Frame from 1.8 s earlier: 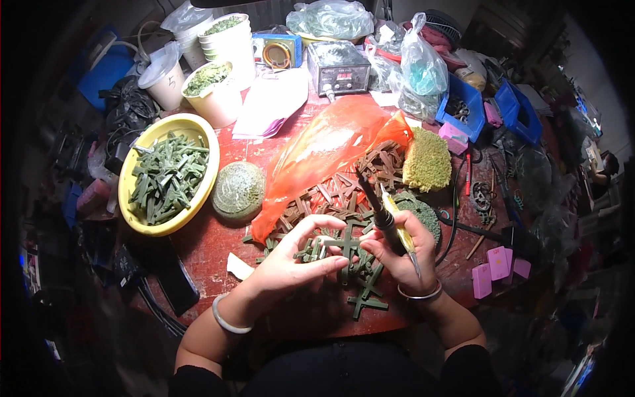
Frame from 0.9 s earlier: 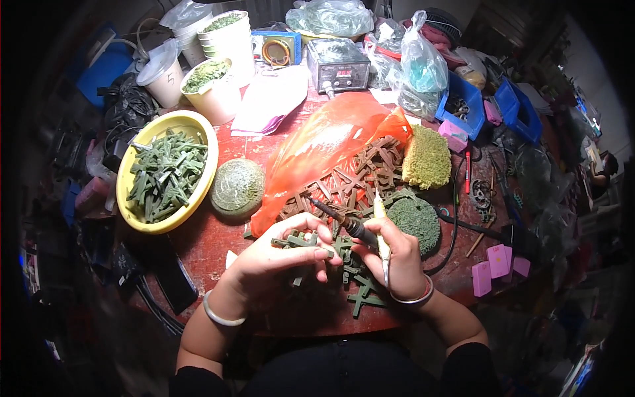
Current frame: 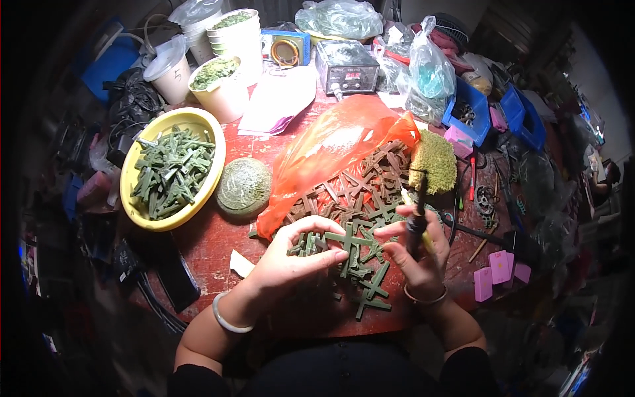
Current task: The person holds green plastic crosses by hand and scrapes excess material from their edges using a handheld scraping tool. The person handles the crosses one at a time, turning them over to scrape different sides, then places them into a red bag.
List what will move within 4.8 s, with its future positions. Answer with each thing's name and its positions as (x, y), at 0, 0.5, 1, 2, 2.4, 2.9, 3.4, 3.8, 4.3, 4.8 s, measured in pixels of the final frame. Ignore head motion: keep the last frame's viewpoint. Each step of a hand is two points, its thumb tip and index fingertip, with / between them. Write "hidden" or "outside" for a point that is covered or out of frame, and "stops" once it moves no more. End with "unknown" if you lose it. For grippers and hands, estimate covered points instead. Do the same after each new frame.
red plastic bag: (335, 157) (335, 157) (335, 157) (335, 157) (335, 157) (369, 163) (365, 251) (296, 244) (348, 267) (215, 205)
black soldering iron: (418, 220) (430, 254) (434, 255) (446, 240) (476, 242) (515, 223) (513, 227) stops
yellow-handled scraper: (421, 228) (404, 241) (404, 241) (418, 231) (440, 224) (465, 209) stops
green plastic cross: (348, 241) (336, 232) (338, 234) hidden hidden hidden hidden hidden hidden hidden
handful of green plastic crosses: (309, 244) (298, 236) (300, 237) hidden hidden hidden hidden hidden hidden hidden
left hand: (345, 257)/(345, 237) (331, 246)/(328, 227) (332, 249)/(332, 230) (171, 144)/(158, 128) (337, 121)/(324, 105) (358, 127)/(357, 128) (339, 269)/(325, 276) (271, 244)/(254, 214) (324, 199)/(321, 190) (194, 162)/(205, 173)
right hand: (386, 245)/(400, 213) (385, 255)/(385, 240) (391, 246)/(392, 237) (394, 226)/(396, 214) (411, 218)/(414, 204) (441, 199)/(444, 189) (443, 201)/(446, 190) (440, 200)/(443, 190) (440, 203)/(442, 193) (441, 200)/(446, 187)

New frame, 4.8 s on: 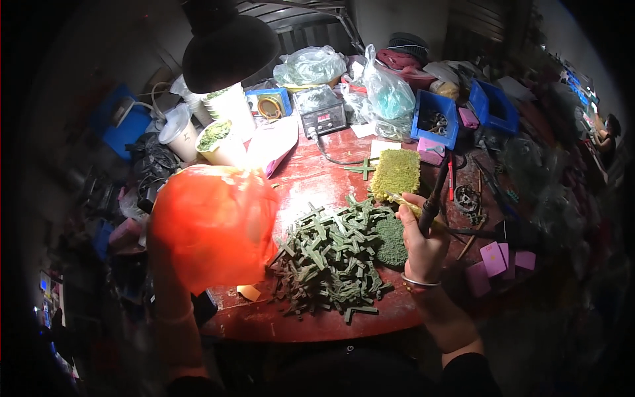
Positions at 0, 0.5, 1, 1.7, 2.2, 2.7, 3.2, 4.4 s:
red plastic bag: (216, 226) (184, 237) (186, 247) (167, 252) (180, 246) (185, 228) (222, 222) (215, 346)
black soldering iron: (431, 207) (455, 204) (477, 217) (446, 231) stops
yellow-handled scraper: (417, 211) (438, 209) (468, 234) (430, 243) stops
left hand: (203, 201)/(211, 209) (170, 209)/(183, 201) (163, 236)/(175, 215) (148, 258)/(162, 223) (215, 237)/(207, 182) (190, 218)/(180, 184) (217, 214)/(214, 180) (219, 312)/(191, 272)
right hand: (405, 207)/(409, 194) (426, 206)/(427, 195) (467, 229)/(484, 209) (437, 236)/(434, 217) (309, 215)/(311, 211) (302, 207)/(299, 204) (332, 206)/(328, 204) (288, 348)/(277, 345)

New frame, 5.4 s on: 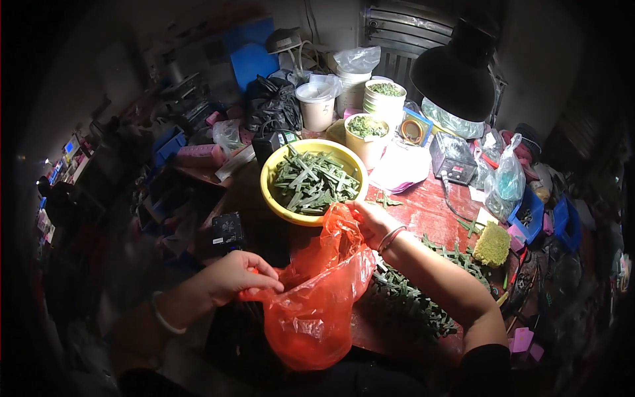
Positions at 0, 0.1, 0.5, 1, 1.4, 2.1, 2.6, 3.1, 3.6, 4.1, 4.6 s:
red plastic bag: (317, 296) (321, 294) (327, 291) (359, 253) (357, 253) (346, 221) (318, 179) (272, 182) (351, 176) stops
yellow plastic bowl: (314, 182) (319, 180) (365, 168) (412, 184) (390, 180) (348, 92) (318, 100) (355, 154) (435, 172) (454, 183) (454, 183)
left hand: (279, 279)/(278, 279) (278, 291)/(276, 291) (283, 294)/(287, 263) (323, 231)/(325, 198) (307, 232)/(307, 204) (246, 119)/(258, 98) (260, 122)/(257, 104) (244, 148)/(253, 141) (341, 208)/(342, 204) (387, 214)/(388, 211) (391, 226)/(390, 223)
right hand: (350, 202)/(348, 211) (351, 201)/(351, 208) (411, 199)/(407, 203) (456, 218)/(452, 218) (441, 217)/(440, 206) (460, 155)/(467, 144) (395, 111)/(405, 109) (408, 160)/(406, 165) (449, 183)/(438, 185) (472, 252)/(466, 254) (500, 308)/(499, 303)

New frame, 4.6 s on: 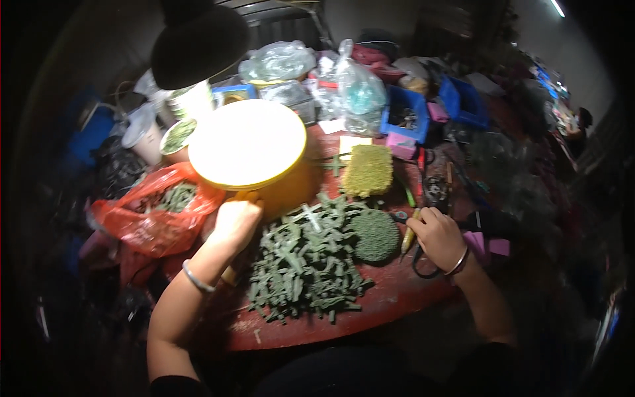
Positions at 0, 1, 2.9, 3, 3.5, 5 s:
yellow-handled scraper: (410, 234) (381, 242) (359, 242) (351, 251) (349, 255) (362, 254)
green plastic cross: hidden (267, 211) (269, 242) (267, 249) (282, 261) (283, 257)
green plastic cross: hidden hidden hidden hidden (305, 248) (312, 265)
left hand: (254, 213)/(254, 210) (258, 219)/(254, 209) (286, 254)/(280, 235) (290, 251)/(284, 248) (300, 254)/(310, 250) (302, 260)/(312, 257)
right hand: (419, 230)/(415, 226) (343, 223)/(341, 215) (329, 236)/(331, 219) (321, 256)/(321, 233) (326, 257)/(316, 252) (324, 251)/(324, 242)

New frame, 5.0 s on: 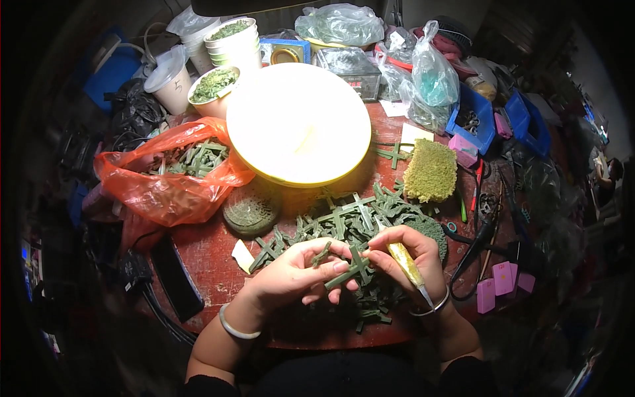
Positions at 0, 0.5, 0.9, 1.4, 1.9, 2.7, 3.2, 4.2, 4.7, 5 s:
yellow-handled scraper: (405, 262) (404, 266) (392, 251) (417, 256) (410, 263) (404, 250) (380, 291) (386, 259) (482, 235) (492, 231)
green plastic cross: (321, 254) (323, 259) (324, 252) (304, 245) (310, 253) (283, 239) (310, 256) (299, 250) hidden hidden
green plastic cross: (354, 270) (354, 271) (337, 246) hidden hidden hidden hidden hidden hidden hidden
green plastic cross: hidden hidden hidden (369, 245) (361, 255) (322, 244) (362, 247) (336, 234) stops
left hand: (345, 263)/(354, 258) (347, 272)/(359, 258) (334, 266)/(351, 233) (332, 245)/(338, 244) (341, 254)/(351, 249) (303, 229)/(316, 238) (347, 261)/(350, 252) (334, 243)/(330, 232) (328, 240)/(328, 228) (327, 242)/(328, 230)
right hand: (371, 257)/(374, 246) (371, 256)/(372, 245) (374, 248)/(380, 226) (385, 237)/(387, 229) (377, 245)/(378, 237) (382, 238)/(390, 220) (360, 291)/(358, 289) (381, 242)/(389, 233) (470, 210)/(477, 208) (483, 217)/(493, 226)

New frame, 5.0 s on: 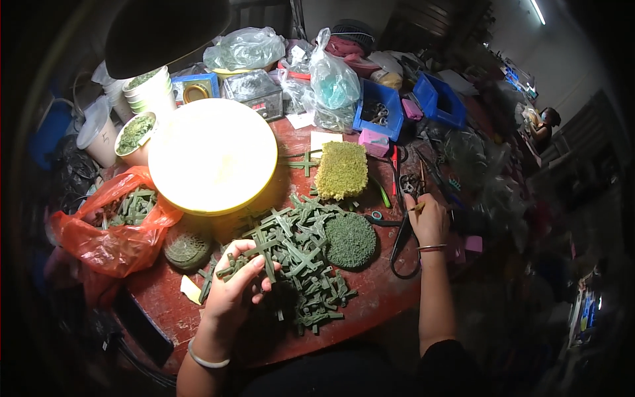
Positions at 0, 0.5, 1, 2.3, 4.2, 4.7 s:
black soldering iron: (408, 216) (433, 207) (379, 250) (323, 271) stops
yellow-handled scraper: (420, 207) (434, 226) (399, 285) (358, 299) stops
right hand: (406, 197)/(419, 203) (420, 208)/(423, 211) (386, 258)/(392, 252) (331, 278)/(339, 267) stops

